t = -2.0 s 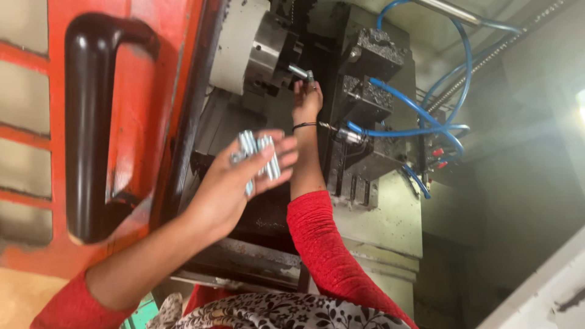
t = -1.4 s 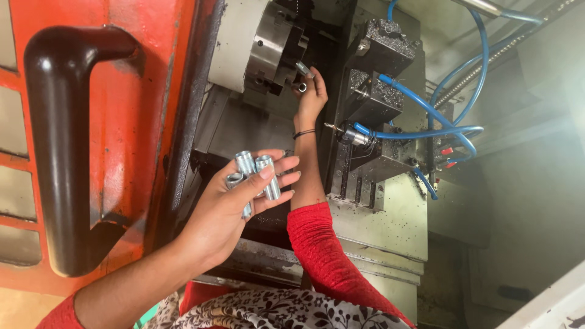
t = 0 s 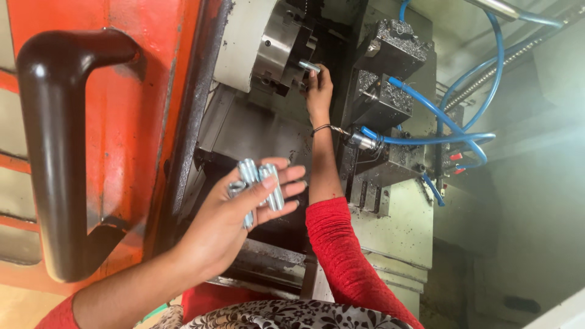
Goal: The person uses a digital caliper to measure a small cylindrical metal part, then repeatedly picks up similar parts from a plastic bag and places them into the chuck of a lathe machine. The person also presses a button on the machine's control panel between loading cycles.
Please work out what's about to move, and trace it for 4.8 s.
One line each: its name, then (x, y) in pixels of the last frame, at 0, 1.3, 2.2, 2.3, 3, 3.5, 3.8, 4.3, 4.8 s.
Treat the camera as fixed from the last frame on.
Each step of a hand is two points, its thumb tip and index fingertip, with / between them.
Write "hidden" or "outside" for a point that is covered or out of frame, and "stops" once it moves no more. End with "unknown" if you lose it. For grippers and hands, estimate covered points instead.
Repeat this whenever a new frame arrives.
bunch of silver metal sleeves: (257, 186) outside outside outside outside outside outside outside outside
silver metal sleeve: (305, 84) outside outside outside hidden hidden hidden hidden hidden
left hand: (269, 176)/(285, 163) outside outside outside outside outside outside outside outside
right hand: (312, 69)/(312, 63) outside outside outside outside outside outside outside outside

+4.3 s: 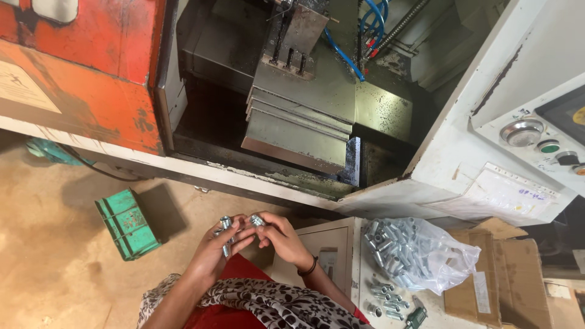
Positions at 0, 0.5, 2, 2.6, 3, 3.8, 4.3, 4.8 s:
bunch of silver metal sleeves: (225, 234) (228, 232) outside outside outside outside outside outside
silver metal sleeve: (258, 220) (261, 222) hidden outside outside outside outside outside
left hand: (236, 222)/(246, 218) (240, 219)/(244, 226) outside outside outside outside outside outside
right hand: (258, 227)/(248, 221) (255, 232)/(251, 216) outside outside outside outside outside (275, 5)/outside

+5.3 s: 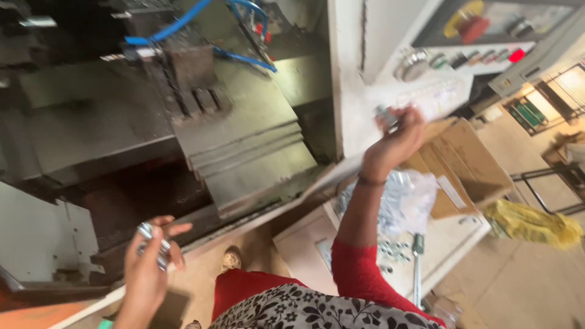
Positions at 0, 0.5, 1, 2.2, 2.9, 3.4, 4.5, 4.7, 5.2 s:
bunch of silver metal sleeves: (154, 244) (199, 286) (208, 288) (225, 283) (208, 298) (206, 322) hidden hidden hidden
silver metal sleeve: (385, 116) (384, 107) (333, 195) hidden hidden hidden hidden hidden hidden
silver metal sleeve: hidden hidden hidden hidden hidden hidden (217, 297) (220, 290) (215, 220)
silver metal sleeve: hidden hidden hidden hidden hidden hidden (208, 328) (211, 322) (173, 247)
left hand: (157, 227)/(171, 220) (200, 275)/(212, 268) (211, 273)/(221, 267) (228, 270)/(236, 262) (211, 290)/(222, 289) (201, 302)/(222, 319) (205, 304)/(217, 293) (209, 301)/(217, 284) (169, 238)/(171, 220)
right hand: (410, 114)/(407, 105) (395, 85)/(421, 61) (320, 191)/(319, 180) (398, 227)/(393, 222) (224, 299)/(201, 273) outside/(190, 302) (219, 307)/(208, 296) (221, 298)/(211, 289) (217, 222)/(211, 214)

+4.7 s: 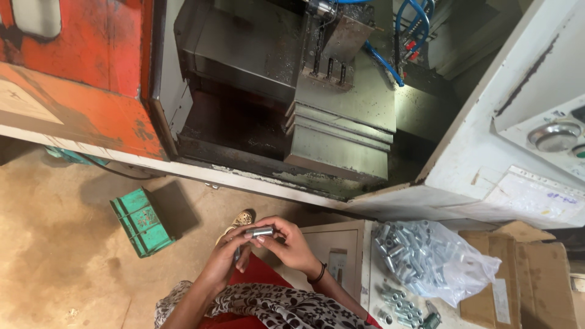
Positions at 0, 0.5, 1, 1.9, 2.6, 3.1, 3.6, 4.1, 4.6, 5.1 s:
silver metal sleeve: hidden outside outside outside outside hidden hidden hidden (354, 92) (503, 154)
silver metal sleeve: (261, 232) (294, 174) (281, 49) outside outside outside outside outside outside hidden
silver metal sleeve: (238, 252) (250, 174) (288, 16) hidden hidden hidden hidden hidden (266, 39) (260, 205)
left hand: (247, 234)/(257, 226) (255, 164)/(258, 152) (287, 27)/(290, 12) (244, 25)/(254, 12) (247, 34)/(260, 17) (247, 33)/(260, 14) (252, 33)/(262, 17) (256, 29)/(263, 17) (261, 50)/(266, 30) (262, 213)/(271, 198)
right hand: (260, 239)/(255, 226) (295, 176)/(294, 167) (274, 51)/(273, 48) outside outside outside outside outside (346, 118)/(350, 98) (506, 146)/(563, 137)

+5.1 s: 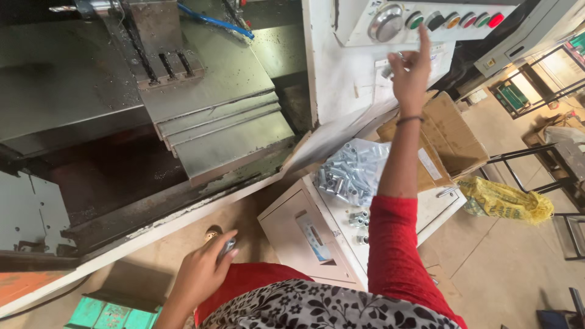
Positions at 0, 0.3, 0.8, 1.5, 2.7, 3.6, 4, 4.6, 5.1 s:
silver metal sleeve: (389, 69) (390, 82) (341, 209) hidden hidden hidden hidden hidden hidden
silver metal sleeve: (227, 247) (218, 263) (253, 257) (269, 251) (204, 301) (200, 305) (196, 300) (181, 260) (77, 115)
left hand: (233, 253)/(232, 233) (219, 274)/(216, 252) (252, 266)/(252, 246) (262, 260)/(259, 242) (222, 295)/(210, 279) (214, 304)/(203, 291) (208, 301)/(198, 287) (196, 265)/(188, 251) (97, 121)/(76, 120)
right hand: (389, 58)/(423, 25) (389, 77)/(401, 37) (337, 211)/(336, 206) (380, 199)/(377, 197) (224, 300)/(205, 288) (214, 290)/(215, 292) (215, 282)/(208, 283) (208, 244)/(198, 240) (121, 128)/(114, 125)

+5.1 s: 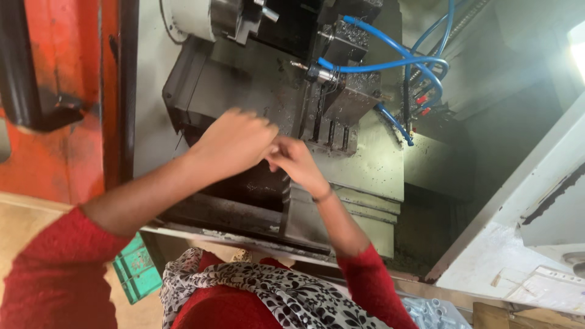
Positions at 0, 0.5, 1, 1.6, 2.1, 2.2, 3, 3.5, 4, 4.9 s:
silver metal sleeve: (271, 14) (271, 14) (286, 23) (277, 24) hidden hidden hidden (355, 203) (515, 253) (325, 299)
silver metal sleeve: (273, 149) (270, 19) outside outside outside outside (266, 4) (266, 4) hidden hidden
left hand: (273, 152)/(261, 144) (275, 132)/(262, 126) (264, 129)/(261, 128) (269, 132)/(268, 129) (271, 140)/(269, 138) (269, 141)/(269, 139) (271, 132)/(268, 130) (281, 203)/(292, 193) (235, 302)/(238, 295) (249, 311)/(253, 305)
right hand: (271, 156)/(268, 151) (275, 35)/(279, 32) (299, 18)/(302, 15) (287, 10)/(288, 1) (286, 1)/(285, 0) (290, 1)/(285, 5) (275, 27)/(290, 14) (370, 202)/(368, 199) (534, 237)/outside (319, 299)/(327, 266)

